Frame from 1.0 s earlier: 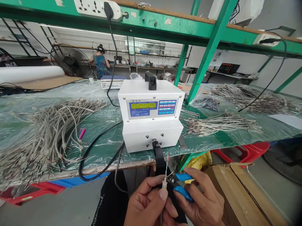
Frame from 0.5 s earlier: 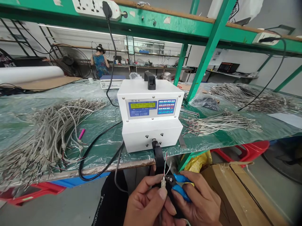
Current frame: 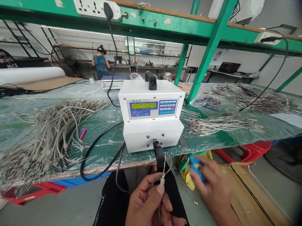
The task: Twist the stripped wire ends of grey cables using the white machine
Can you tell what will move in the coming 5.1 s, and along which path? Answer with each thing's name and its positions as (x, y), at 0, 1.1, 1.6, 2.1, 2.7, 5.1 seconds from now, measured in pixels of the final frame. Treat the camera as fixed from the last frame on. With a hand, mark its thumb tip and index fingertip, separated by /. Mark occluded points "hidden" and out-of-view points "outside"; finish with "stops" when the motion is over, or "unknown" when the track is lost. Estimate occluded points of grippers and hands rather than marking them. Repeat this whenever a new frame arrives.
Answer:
blue-handled wire cutters: (196, 168) (197, 143) stops
grey cable with stripped ends: (162, 182) (154, 186) (156, 184) (170, 187) (162, 174) (173, 196)
left hand: (167, 182)/(165, 177) (150, 178)/(151, 170) (156, 177)/(149, 185) (141, 155)/(146, 159) (160, 144)/(153, 156) (147, 152)/(146, 164)
right hand: (191, 165)/(195, 170) (152, 192)/(150, 186) (154, 186)/(153, 193) (170, 178)/(164, 192) (162, 169)/(158, 179) (173, 192)/(167, 200)

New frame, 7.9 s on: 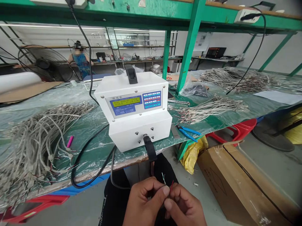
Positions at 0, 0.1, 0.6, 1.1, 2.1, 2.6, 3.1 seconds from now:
grey cable with stripped ends: (168, 195) (168, 193) (163, 192) (166, 189) (162, 175) (154, 170) (154, 170)
left hand: (170, 185)/(168, 202) (169, 184)/(167, 201) (160, 179)/(158, 187) (164, 182)/(161, 189) (135, 145)/(144, 152) (150, 138)/(146, 151) (132, 145)/(147, 156)
right hand: (166, 196)/(168, 205) (165, 194)/(167, 201) (167, 190)/(168, 192) (166, 189)/(162, 182) (162, 170)/(161, 181) (156, 162)/(155, 172) (151, 166)/(151, 172)

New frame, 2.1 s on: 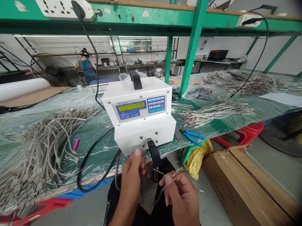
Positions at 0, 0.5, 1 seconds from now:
grey cable with stripped ends: (168, 181) (159, 176) (159, 176)
left hand: (140, 149)/(149, 157) (155, 142)/(151, 155) (137, 150)/(152, 160)
right hand: (168, 175)/(166, 187) (161, 167)/(160, 177) (156, 171)/(156, 177)

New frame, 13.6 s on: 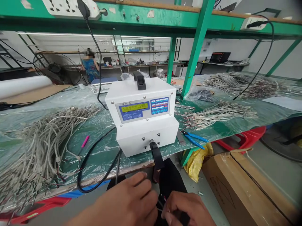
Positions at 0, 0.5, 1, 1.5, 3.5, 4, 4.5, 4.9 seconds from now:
grey cable with stripped ends: hidden (166, 180) (163, 175) (161, 177) (172, 213) (171, 210) stops
left hand: (155, 206)/(149, 214) (159, 146)/(154, 162) (160, 144)/(152, 156) (139, 145)/(153, 162) (173, 209)/(169, 222) (172, 203)/(169, 210) (169, 196)/(169, 206) (168, 196)/(166, 210)

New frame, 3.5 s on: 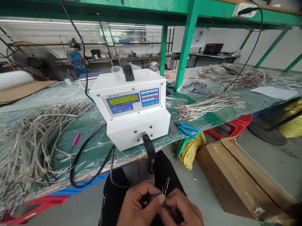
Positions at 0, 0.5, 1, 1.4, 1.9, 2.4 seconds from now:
grey cable with stripped ends: (163, 198) (161, 195) (161, 194) (161, 194) (160, 189) (156, 188)
left hand: (164, 195)/(161, 206) (162, 189)/(160, 196) (160, 183)/(160, 192) (159, 183)/(158, 196) (155, 177)/(156, 186) (157, 177)/(155, 187)

